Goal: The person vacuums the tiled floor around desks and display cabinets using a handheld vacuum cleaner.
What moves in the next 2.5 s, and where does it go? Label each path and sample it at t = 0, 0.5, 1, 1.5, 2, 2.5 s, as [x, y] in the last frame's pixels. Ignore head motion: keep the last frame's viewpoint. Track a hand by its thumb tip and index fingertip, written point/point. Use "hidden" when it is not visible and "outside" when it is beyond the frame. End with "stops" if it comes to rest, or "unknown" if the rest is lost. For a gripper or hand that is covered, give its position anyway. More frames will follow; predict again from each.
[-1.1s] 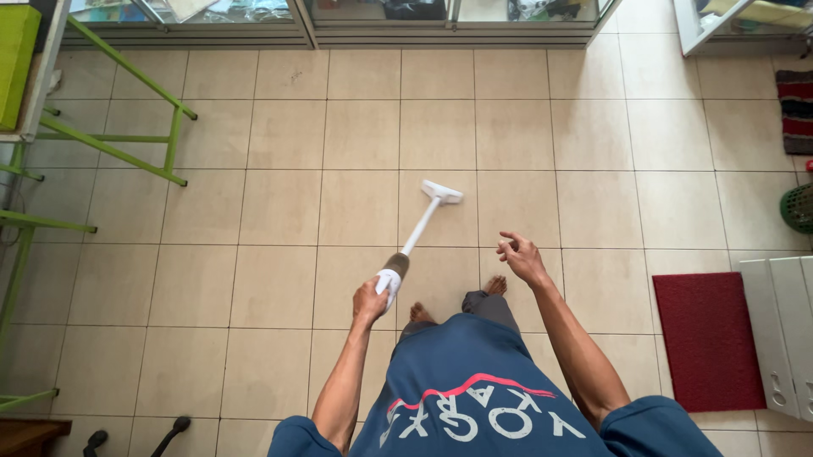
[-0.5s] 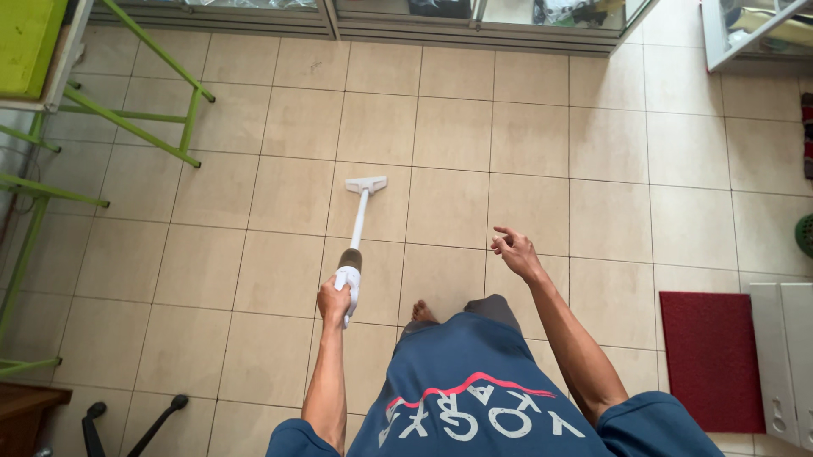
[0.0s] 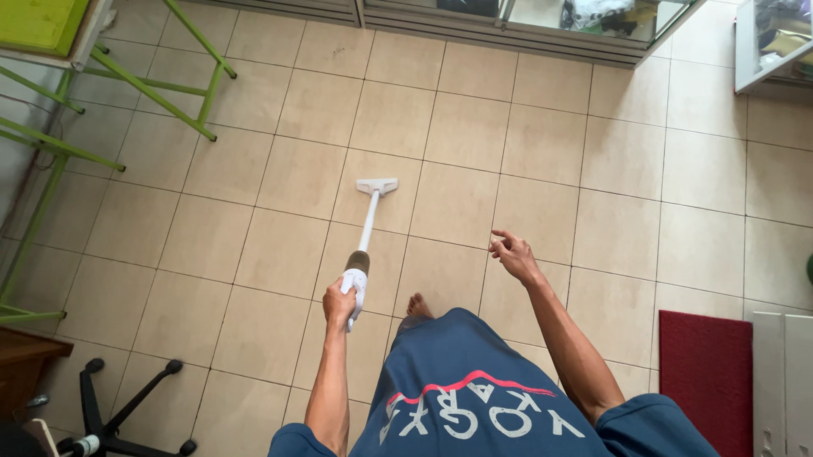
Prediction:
white stick vacuum cleaner: [363, 244] [402, 265] [431, 289] stops
left hand: [354, 286]/[344, 273] [385, 314]/[375, 296] [407, 335]/[400, 316] stops
right hand: [494, 240]/[492, 232] [522, 274]/[520, 264] [532, 313]/[531, 301] [538, 322]/[538, 309] [532, 316]/[532, 303] [527, 313]/[527, 301]

